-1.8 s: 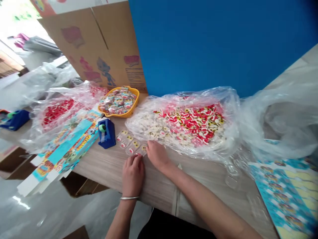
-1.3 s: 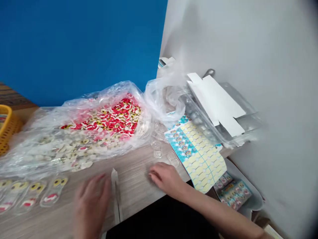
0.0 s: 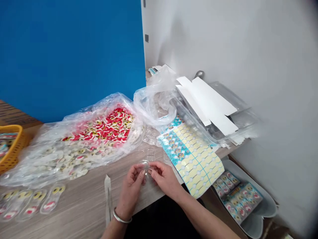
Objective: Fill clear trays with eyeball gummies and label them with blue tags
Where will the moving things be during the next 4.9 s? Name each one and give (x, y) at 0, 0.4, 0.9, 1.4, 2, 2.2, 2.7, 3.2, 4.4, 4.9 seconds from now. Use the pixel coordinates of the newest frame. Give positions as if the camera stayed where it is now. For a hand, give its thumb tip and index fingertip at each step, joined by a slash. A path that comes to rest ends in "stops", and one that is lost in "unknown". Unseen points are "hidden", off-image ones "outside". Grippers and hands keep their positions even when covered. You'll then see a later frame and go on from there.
clear plastic tray: (144, 169) (139, 166) (136, 161) (142, 160) (142, 161) (143, 160) (123, 149) (114, 148) stops
sheet of blue labels: (191, 157) (191, 157) (189, 156) (195, 149) (195, 150) (195, 149) (139, 140) stops
left hand: (145, 170)/(144, 167) (140, 165)/(138, 166) (137, 160)/(135, 160) (143, 159)/(140, 158) (142, 159)/(140, 159) (143, 158)/(141, 159) (123, 143)/(124, 142) (111, 142)/(113, 141) (111, 142)/(115, 140) (108, 142)/(116, 139)
right hand: (151, 170)/(148, 166) (163, 163)/(162, 162) (187, 153)/(188, 148) (165, 145)/(164, 140) (173, 140)/(170, 137) (173, 142)/(169, 137) (148, 146)/(142, 148) (119, 126)/(115, 126) (121, 132)/(118, 133) (122, 131)/(122, 132)

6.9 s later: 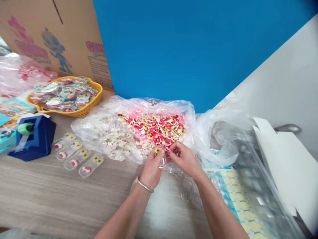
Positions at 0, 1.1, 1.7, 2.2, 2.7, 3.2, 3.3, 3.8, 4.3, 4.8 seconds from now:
clear plastic tray: (161, 158) (163, 158) (163, 158) (165, 160) (151, 189) (160, 210) (167, 209) (179, 202) (170, 196) (167, 195)
yellow eyeball gummy: (159, 151) (163, 152) (164, 152) (165, 153) (152, 179) (159, 198) (165, 197) (177, 191) (169, 186) (166, 185)
red and white teeth gummy: (167, 149) (174, 155) (164, 163) (165, 167) (150, 201) (160, 223) (166, 221) (180, 213) (171, 205) (168, 203)
left hand: (165, 150)/(164, 148) (159, 146)/(167, 149) (156, 145)/(167, 147) (158, 147)/(171, 148) (148, 171)/(159, 173) (161, 198)/(166, 192) (166, 198)/(170, 192) (177, 194)/(182, 189) (168, 189)/(174, 180) (164, 185)/(169, 179)
right hand: (171, 152)/(170, 152) (174, 157)/(171, 155) (168, 167)/(162, 162) (171, 165)/(168, 163) (158, 180)/(158, 177) (168, 206)/(167, 200) (182, 211)/(181, 208) (235, 220)/(233, 213) (233, 164)/(228, 161) (218, 139)/(220, 138)

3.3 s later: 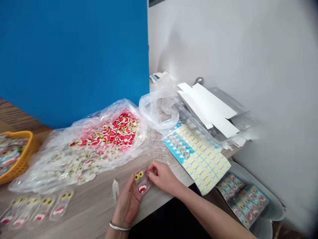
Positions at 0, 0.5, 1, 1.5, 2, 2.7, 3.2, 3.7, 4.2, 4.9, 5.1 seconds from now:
clear plastic tray: (142, 183) (149, 172) (147, 174) (146, 175) (150, 169) (136, 180) (80, 200) stops
clear plastic tray: hidden hidden hidden hidden hidden hidden hidden (154, 161) (168, 159) (152, 167) (142, 164)
clear plastic lid: hidden hidden hidden hidden (159, 157) (136, 179) (80, 200) stops
yellow eyeball gummy: (139, 176) (147, 167) (145, 168) (144, 169) (147, 164) (136, 176) (108, 184) (81, 192) stops
red and white teeth gummy: (143, 189) (150, 178) (148, 179) (148, 180) (153, 174) hidden hidden hidden (77, 208) stops
left hand: (138, 176)/(141, 170) (146, 168)/(149, 162) (143, 170)/(145, 162) (142, 170)/(143, 163) (140, 165)/(149, 161) (140, 182)/(138, 175) (84, 218)/(85, 206) (93, 211)/(89, 203) (157, 160)/(156, 156) (153, 172)/(150, 163) (139, 160)/(141, 159)
right hand: (152, 175)/(150, 174) (189, 154)/(187, 151) (173, 124)/(171, 124) (163, 114)/(165, 112) (164, 153)/(164, 158) (139, 177)/(138, 173) (85, 195)/(83, 193) (120, 202)/(119, 204) (171, 167)/(168, 165) (155, 170)/(152, 161) (151, 166)/(147, 158)

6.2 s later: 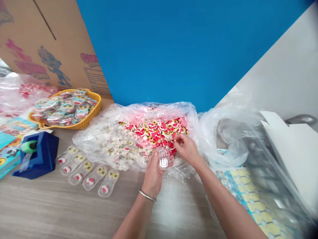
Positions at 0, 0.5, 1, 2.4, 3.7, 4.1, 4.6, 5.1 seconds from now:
clear plastic tray: (163, 159) (164, 162) (164, 162) (165, 161) (169, 163) (178, 165) (206, 188) (202, 186)
yellow eyeball gummy: (176, 140) (163, 155) (163, 155) (164, 155) (170, 156) (177, 159) (204, 179) (200, 178)
red and white teeth gummy: hidden hidden hidden hidden (168, 169) (177, 173) (204, 196) (200, 193)
left hand: (157, 151)/(162, 148) (162, 154)/(165, 150) (165, 154)/(166, 152) (166, 154)/(165, 152) (168, 155)/(171, 151) (176, 157)/(179, 154) (206, 180)/(202, 170) (204, 178)/(197, 167)
right hand: (176, 142)/(175, 141) (168, 156)/(166, 158) (173, 140)/(170, 140) (179, 139)/(175, 138) (174, 167)/(172, 170) (228, 195)/(225, 195) (225, 142)/(224, 141) (214, 137)/(216, 136)

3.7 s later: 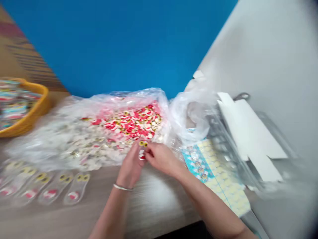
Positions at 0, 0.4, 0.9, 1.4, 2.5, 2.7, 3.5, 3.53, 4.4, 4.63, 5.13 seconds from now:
clear plastic tray: (143, 151) (150, 151) (175, 164) (172, 163) (174, 174) (172, 177) (101, 194) (99, 195) (98, 184) stops
clear plastic tray: hidden hidden hidden hidden hidden hidden hidden hidden (187, 181) (181, 190) (143, 153)
clear plastic lid: hidden hidden hidden hidden (180, 164) (172, 175) (101, 194) (99, 195) (98, 184) stops
yellow eyeball gummy: (144, 144) (150, 145) (175, 157) (173, 157) (172, 166) (171, 170) (103, 190) (102, 188) (102, 176) stops
red and white teeth gummy: (143, 157) (149, 157) (172, 171) (170, 169) (175, 180) hidden hidden hidden (95, 193) stops
left hand: (141, 144)/(145, 139) (149, 143)/(152, 140) (176, 157)/(174, 150) (175, 156)/(170, 148) (170, 166)/(173, 161) (171, 171)/(174, 168) (107, 219)/(105, 204) (104, 220)/(105, 206) (143, 203)/(144, 191) (180, 194)/(173, 181) (144, 145)/(141, 142)
right hand: (149, 154)/(147, 156) (195, 164)/(193, 165) (193, 123)/(192, 122) (185, 120)/(187, 119) (189, 174)/(181, 168) (176, 192)/(166, 183) (112, 187)/(109, 181) (110, 186)/(106, 180) (187, 188)/(187, 187) (183, 194)/(181, 196) (163, 140)/(158, 137)

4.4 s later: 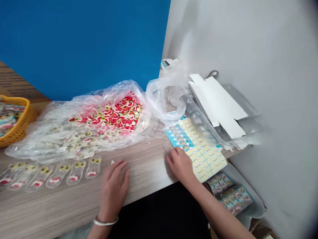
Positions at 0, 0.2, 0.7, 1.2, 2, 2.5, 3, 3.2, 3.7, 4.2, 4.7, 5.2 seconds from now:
clear plastic tray: (168, 151) (162, 158) (124, 135) (120, 134) (123, 135) (124, 136) (125, 136) (124, 137) (126, 138) (124, 136) stops
left hand: (129, 170)/(129, 162) (158, 158)/(155, 153) (122, 127)/(122, 127) (119, 130)/(120, 129) (120, 129)/(123, 129) (121, 129)/(123, 128) (120, 131)/(122, 129) (120, 130)/(123, 129) (119, 131)/(124, 130) (118, 130)/(122, 130) (119, 131)/(122, 130) (115, 130)/(122, 128)
right hand: (168, 156)/(169, 156) (164, 161)/(163, 163) (142, 123)/(138, 122) (129, 118)/(129, 117) (130, 117)/(128, 118) (127, 122)/(127, 123) (132, 128)/(130, 128) (134, 124)/(133, 125) (135, 127)/(136, 125) (134, 124)/(135, 123) (137, 121)/(135, 122) (131, 120)/(129, 121)

